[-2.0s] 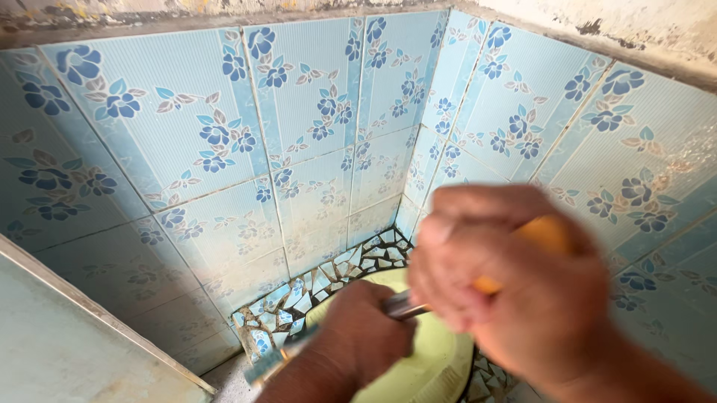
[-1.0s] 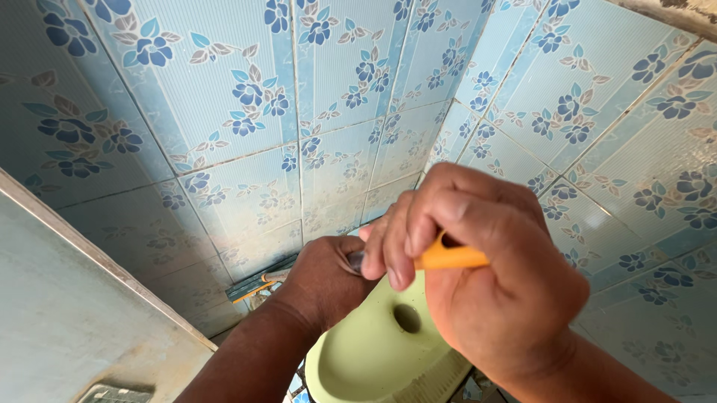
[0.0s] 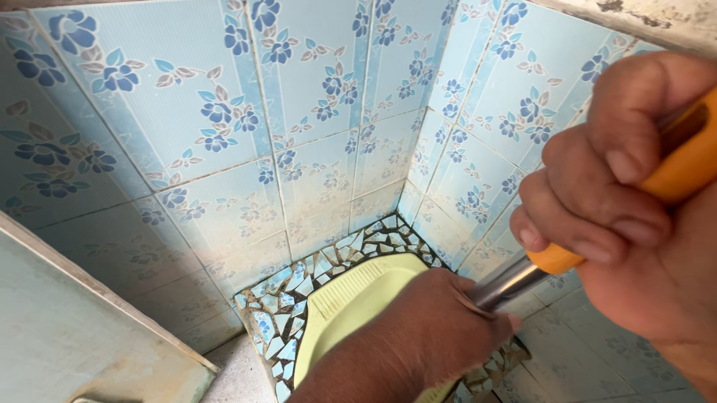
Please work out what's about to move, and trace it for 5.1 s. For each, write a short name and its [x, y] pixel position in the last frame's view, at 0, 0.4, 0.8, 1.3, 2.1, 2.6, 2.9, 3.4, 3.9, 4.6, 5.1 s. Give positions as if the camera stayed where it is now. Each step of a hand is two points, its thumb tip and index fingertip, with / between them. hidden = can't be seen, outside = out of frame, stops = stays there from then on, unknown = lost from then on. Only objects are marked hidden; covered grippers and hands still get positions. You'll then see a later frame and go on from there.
long-handled scrub brush with orange grip: [497, 287] [357, 254] [359, 258] [430, 285] [353, 264] [373, 271] [388, 274] [464, 273] [353, 252] [382, 256] [470, 262]
left hand: [510, 327]/[483, 343] [391, 280]/[377, 280] [379, 277]/[374, 279] [434, 313]/[423, 318] [384, 275]/[369, 285] [387, 291]/[380, 293] [399, 291]/[388, 303] [469, 316]/[447, 326] [392, 272]/[386, 274] [403, 281]/[395, 285] [472, 306]/[450, 311]
right hand: [668, 63]/[629, 173] [421, 175]/[397, 225] [440, 171]/[421, 233] [527, 181]/[510, 245] [396, 201]/[421, 259] [440, 201]/[443, 254] [460, 218]/[464, 262] [586, 100]/[579, 185] [387, 175]/[406, 232] [435, 182]/[456, 238] [577, 96]/[577, 162]

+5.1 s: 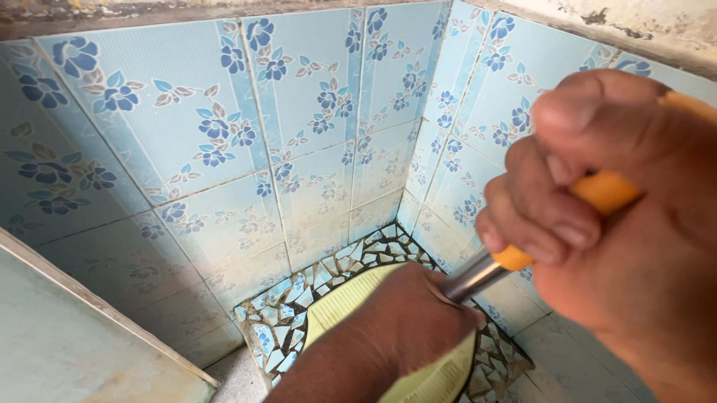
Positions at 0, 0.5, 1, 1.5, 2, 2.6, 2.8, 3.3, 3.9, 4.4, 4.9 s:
long-handled scrub brush with orange grip: [468, 279] [329, 280] [363, 276] [474, 290] [351, 273] [354, 263] [364, 286] [432, 258] [348, 228] [359, 259] [442, 268]
left hand: [472, 321]/[451, 326] [369, 306]/[364, 298] [390, 301]/[377, 299] [477, 336]/[451, 330] [386, 295]/[379, 297] [386, 286]/[371, 294] [397, 312]/[380, 314] [455, 297]/[424, 314] [377, 245]/[368, 262] [400, 279]/[383, 289] [466, 301]/[440, 316]
right hand: [569, 114]/[572, 180] [347, 221]/[374, 269] [400, 221]/[427, 268] [552, 132]/[574, 204] [375, 211]/[407, 262] [375, 199]/[405, 242] [393, 225]/[429, 270] [547, 23]/[505, 156] [370, 114]/[354, 165] [391, 167]/[375, 221] [491, 87]/[459, 170]

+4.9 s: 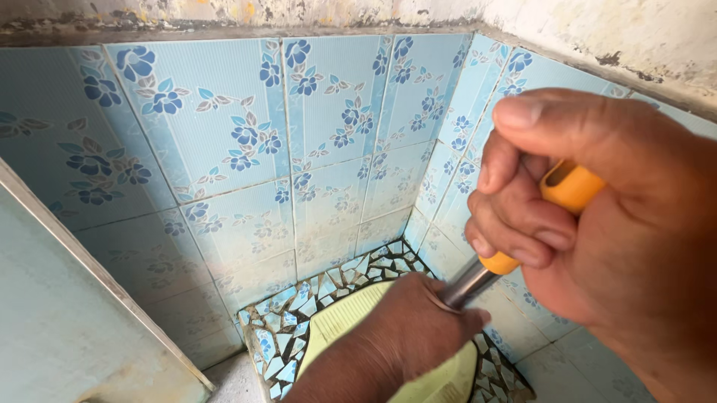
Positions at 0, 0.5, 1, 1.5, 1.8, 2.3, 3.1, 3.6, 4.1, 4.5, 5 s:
long-handled scrub brush with orange grip: [465, 285] [347, 264] [362, 274] [420, 290] [439, 274] [366, 243] [388, 228] [394, 228] [407, 267] [511, 322] [382, 274]
left hand: [481, 322]/[453, 335] [376, 283]/[370, 285] [379, 296]/[370, 302] [435, 327]/[412, 332] [460, 320]/[439, 323] [387, 262]/[371, 271] [402, 250]/[373, 261] [408, 253]/[381, 262] [410, 289]/[390, 290] [504, 370]/[471, 380] [396, 294]/[386, 297]
right hand: [536, 118]/[500, 192] [382, 193]/[375, 231] [408, 202]/[386, 239] [490, 181]/[462, 230] [494, 137]/[479, 191] [417, 162]/[395, 205] [427, 150]/[417, 177] [446, 135]/[423, 170] [489, 197]/[474, 237] [635, 185]/[606, 227] [432, 209]/[440, 254]

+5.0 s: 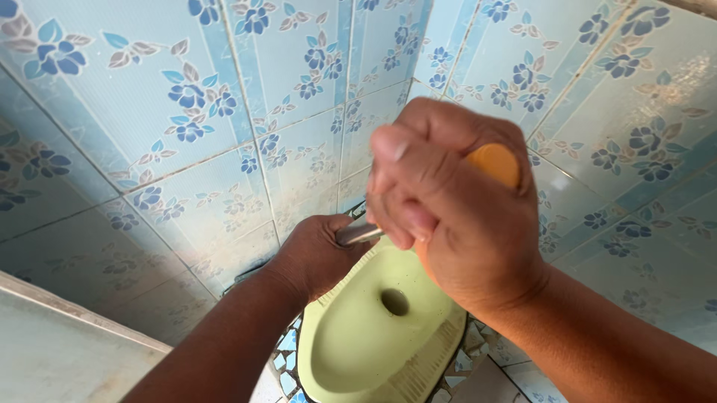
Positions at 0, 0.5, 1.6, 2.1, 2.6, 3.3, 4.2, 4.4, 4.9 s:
long-handled scrub brush with orange grip: [356, 233] [368, 267] [344, 250] [378, 283] [465, 248] [359, 208] [502, 252] [436, 233] [392, 223]
left hand: [377, 250]/[366, 254] [389, 285]/[374, 288] [371, 270]/[365, 269] [389, 294]/[384, 303] [463, 292]/[437, 301] [375, 224]/[363, 238] [491, 294]/[467, 308] [441, 253]/[427, 264] [400, 238]/[388, 246]
right hand: [402, 146]/[418, 202] [416, 217]/[448, 268] [401, 179]/[384, 236] [449, 245]/[449, 293] [579, 29]/[543, 94] [402, 86]/[396, 135] [631, 40]/[591, 111] [548, 75]/[528, 128] [478, 128]/[458, 175]

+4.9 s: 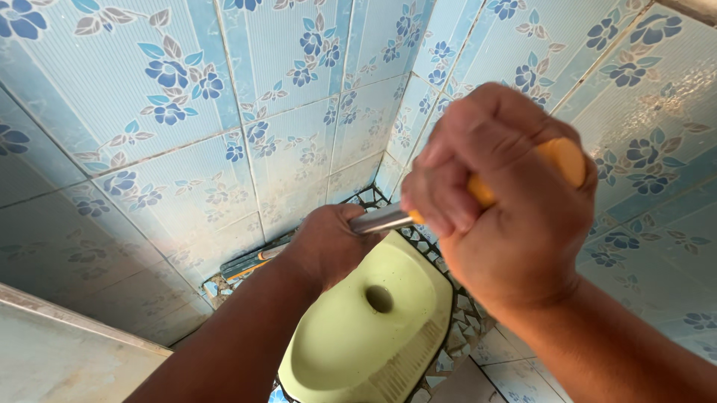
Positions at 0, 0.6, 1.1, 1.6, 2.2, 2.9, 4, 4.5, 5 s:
long-handled scrub brush with orange grip: [378, 221] [406, 266] [511, 276] [343, 254] [383, 272] [462, 267] [456, 289] [494, 261] [375, 262]
left hand: [386, 235]/[373, 243] [396, 279]/[384, 283] [481, 316]/[463, 323] [366, 270]/[361, 265] [369, 279]/[371, 285] [439, 275]/[428, 285] [436, 310]/[419, 319] [466, 285]/[454, 293] [371, 268]/[363, 280]
right hand: [473, 121]/[450, 172] [512, 206]/[513, 255] outside/[676, 160] [384, 178]/[398, 229] [472, 234]/[480, 279] [667, 144]/[639, 211] [619, 200]/[579, 247] outside/[680, 185] [461, 214]/[449, 253]

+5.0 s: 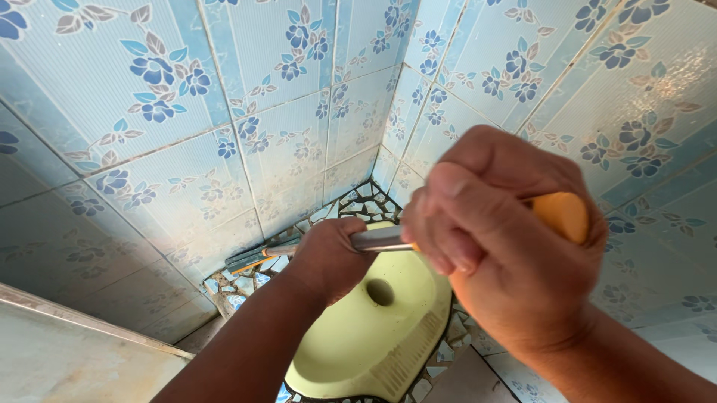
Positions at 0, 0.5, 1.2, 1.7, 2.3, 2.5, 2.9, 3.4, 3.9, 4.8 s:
long-handled scrub brush with orange grip: [376, 240] [404, 284] [458, 232] [341, 230] [393, 281] [471, 284] [501, 266] [338, 244] [397, 280] [370, 237]
left hand: [374, 247]/[366, 259] [387, 280]/[385, 290] [439, 259]/[425, 266] [353, 242]/[347, 248] [391, 298]/[374, 301] [448, 312]/[425, 315] [477, 295]/[460, 299] [343, 252]/[333, 261] [379, 286]/[376, 294] [364, 249]/[357, 252]
right hand: [463, 182]/[451, 224] [507, 273]/[530, 323] [704, 0]/[621, 112] [397, 172]/[399, 226] [515, 264]/[508, 303] [697, 231]/[641, 254] outside/[695, 173] [421, 167]/[404, 213] [529, 256]/[498, 274] [484, 188]/[451, 228]

